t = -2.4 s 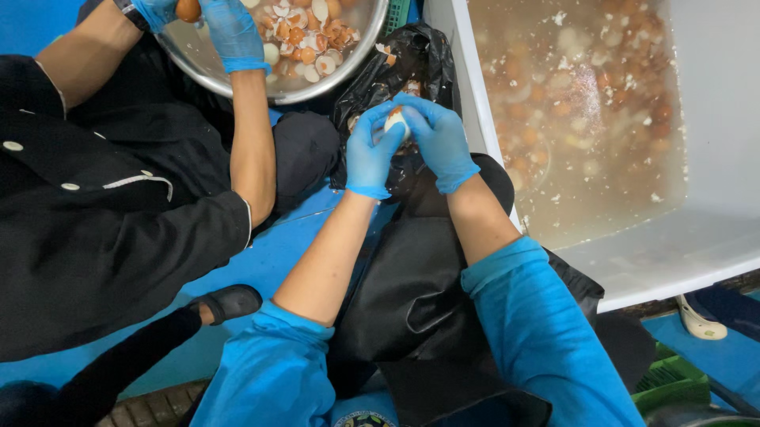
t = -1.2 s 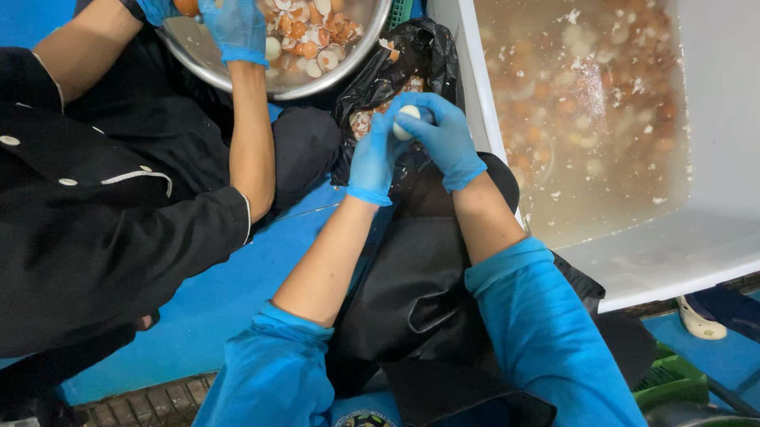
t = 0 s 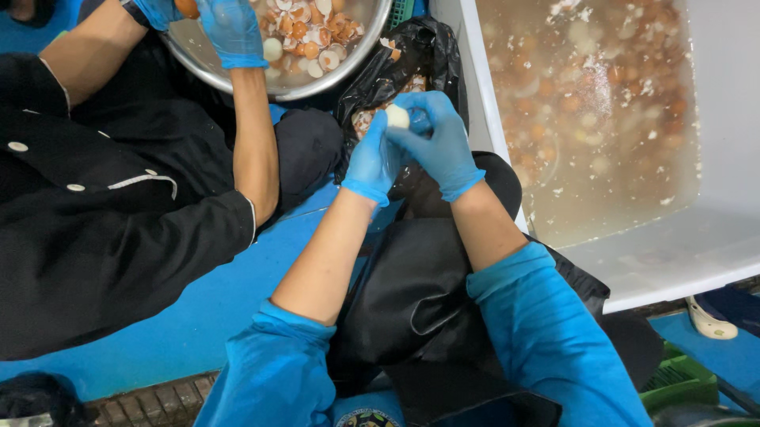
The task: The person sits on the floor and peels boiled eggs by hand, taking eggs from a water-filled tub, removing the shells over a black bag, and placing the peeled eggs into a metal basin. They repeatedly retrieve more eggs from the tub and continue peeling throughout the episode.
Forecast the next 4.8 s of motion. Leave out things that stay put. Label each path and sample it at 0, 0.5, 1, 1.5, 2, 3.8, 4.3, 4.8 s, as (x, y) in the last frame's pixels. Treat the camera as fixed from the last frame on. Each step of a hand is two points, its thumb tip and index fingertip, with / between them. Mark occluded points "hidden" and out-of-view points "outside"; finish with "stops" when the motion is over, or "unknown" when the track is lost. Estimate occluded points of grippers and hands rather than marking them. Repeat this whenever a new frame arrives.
white boiled egg: (397, 119) (364, 147) (375, 40) hidden hidden hidden hidden hidden
left hand: (381, 114)/(410, 109) (355, 136)/(394, 133) (366, 11)/outside unknown
right hand: (394, 130)/(402, 103) (416, 128)/(421, 108) (507, 174)/(518, 156) (475, 244)/(506, 201) (476, 230)/(496, 204) (552, 152)/(535, 142) (496, 134)/(488, 116) (505, 179)/(514, 166)

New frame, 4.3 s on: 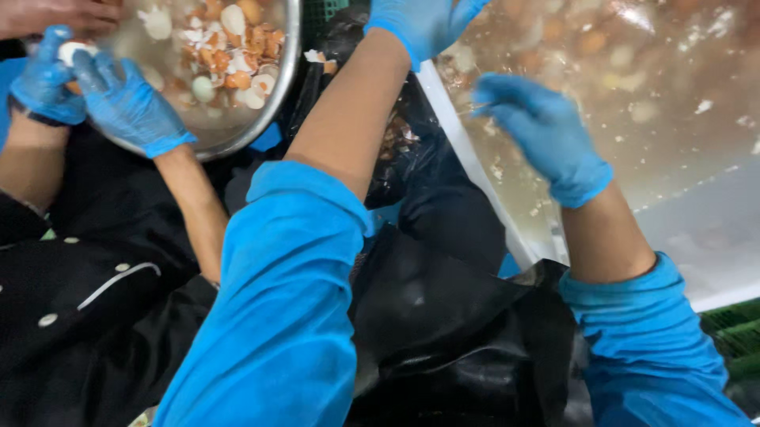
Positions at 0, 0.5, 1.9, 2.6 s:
right hand: (499, 113)/(487, 89) (530, 142)/(542, 121) (523, 137)/(516, 101) (522, 139)/(523, 100)

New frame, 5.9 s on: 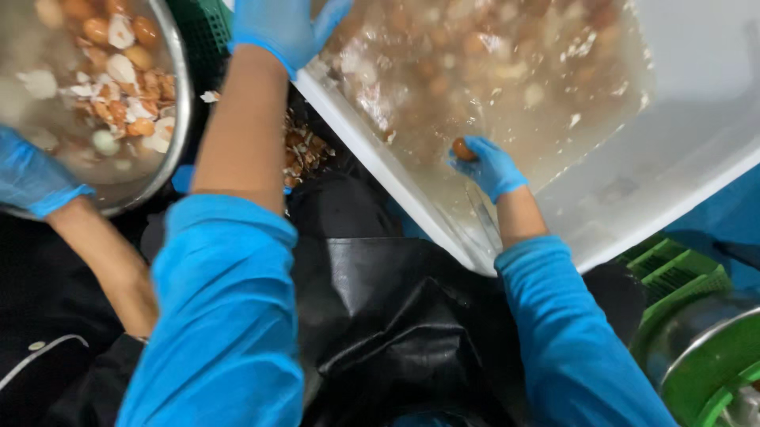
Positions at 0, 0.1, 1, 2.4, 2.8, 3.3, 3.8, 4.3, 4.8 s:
boiled egg: (464, 149) (472, 147) (386, 112) (384, 81) (265, 106) (266, 133) (265, 138) (262, 138) (262, 147)
right hand: (468, 134)/(459, 133) (481, 128)/(464, 134) (385, 141)/(378, 94) (381, 94)/(377, 57) (276, 110)/(269, 70) (285, 134)/(270, 107) (286, 132)/(269, 112) (284, 131)/(274, 104) (272, 139)/(264, 122)

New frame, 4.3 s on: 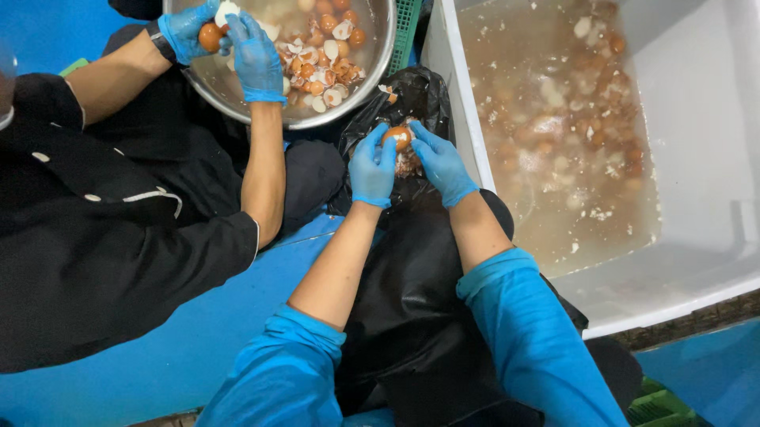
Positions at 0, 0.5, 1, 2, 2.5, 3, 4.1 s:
left hand: (392, 142)/(383, 127) (397, 144)/(388, 131) (400, 143)/(392, 131) (377, 142)/(386, 136) (396, 145)/(394, 136) (398, 149)/(398, 138) (384, 150)/(391, 138)
right hand: (414, 142)/(413, 123) (412, 140)/(408, 128) (414, 135)/(407, 128) (413, 144)/(408, 142) (405, 140)/(398, 130) (411, 134)/(401, 134) (407, 142)/(405, 127)

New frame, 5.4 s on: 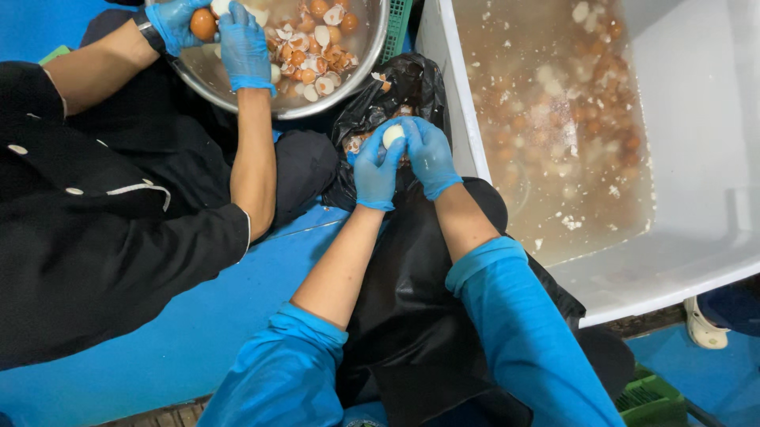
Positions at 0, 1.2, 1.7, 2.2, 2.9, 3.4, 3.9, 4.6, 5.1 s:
boiled egg: (393, 136) (401, 142) (402, 145) (411, 138) (405, 143) (388, 141) (375, 142) (376, 147) (367, 128)
left hand: (399, 142)/(393, 124) (399, 143)/(396, 127) (390, 141)/(391, 131) (392, 134)/(388, 120) (403, 142)/(397, 127) (378, 133)/(390, 122) (358, 133)/(379, 128) (360, 132)/(386, 128) (352, 110)/(387, 108)
right hand: (407, 121)/(397, 123) (401, 130)/(398, 123) (409, 128)/(397, 130) (424, 120)/(405, 123) (414, 131)/(416, 127) (418, 123)/(411, 118) (394, 141)/(393, 121) (405, 132)/(402, 127) (492, 139)/(498, 124)

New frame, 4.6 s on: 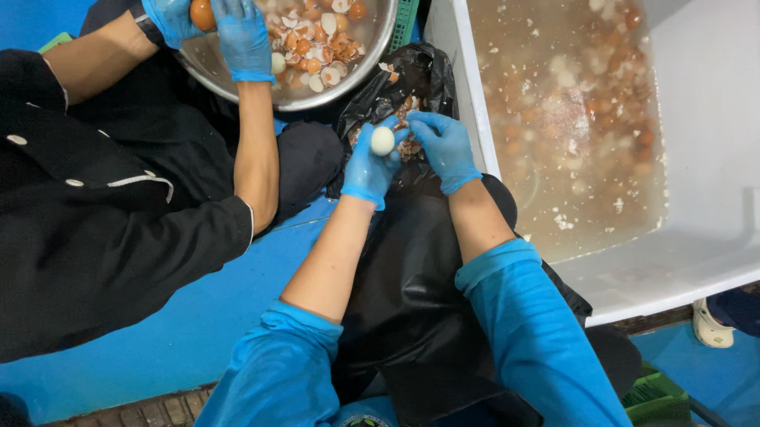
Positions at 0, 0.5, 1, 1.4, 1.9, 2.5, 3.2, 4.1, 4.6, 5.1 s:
boiled egg: (382, 140) (374, 120) outside hidden hidden hidden hidden hidden hidden hidden
metal wire strainer ladle: hidden hidden (515, 183) (515, 183) (515, 183) (505, 186) (508, 179) (503, 154) (498, 156) (494, 157)
left hand: (366, 124)/(393, 120) (359, 101)/(395, 100) outside outside outside (521, 111)/(514, 103) (511, 101)/(498, 95) (476, 140)/(485, 122) (480, 117)/(478, 114) (535, 110)/(530, 96)
right hand: (413, 125)/(409, 120) (503, 134)/(509, 118) (512, 239)/(515, 228) (505, 245)/(508, 233) (494, 250)/(496, 239) (502, 221)/(503, 228) (515, 231)/(519, 246) (512, 226)/(515, 238) (507, 225)/(508, 236) (507, 232)/(503, 236)

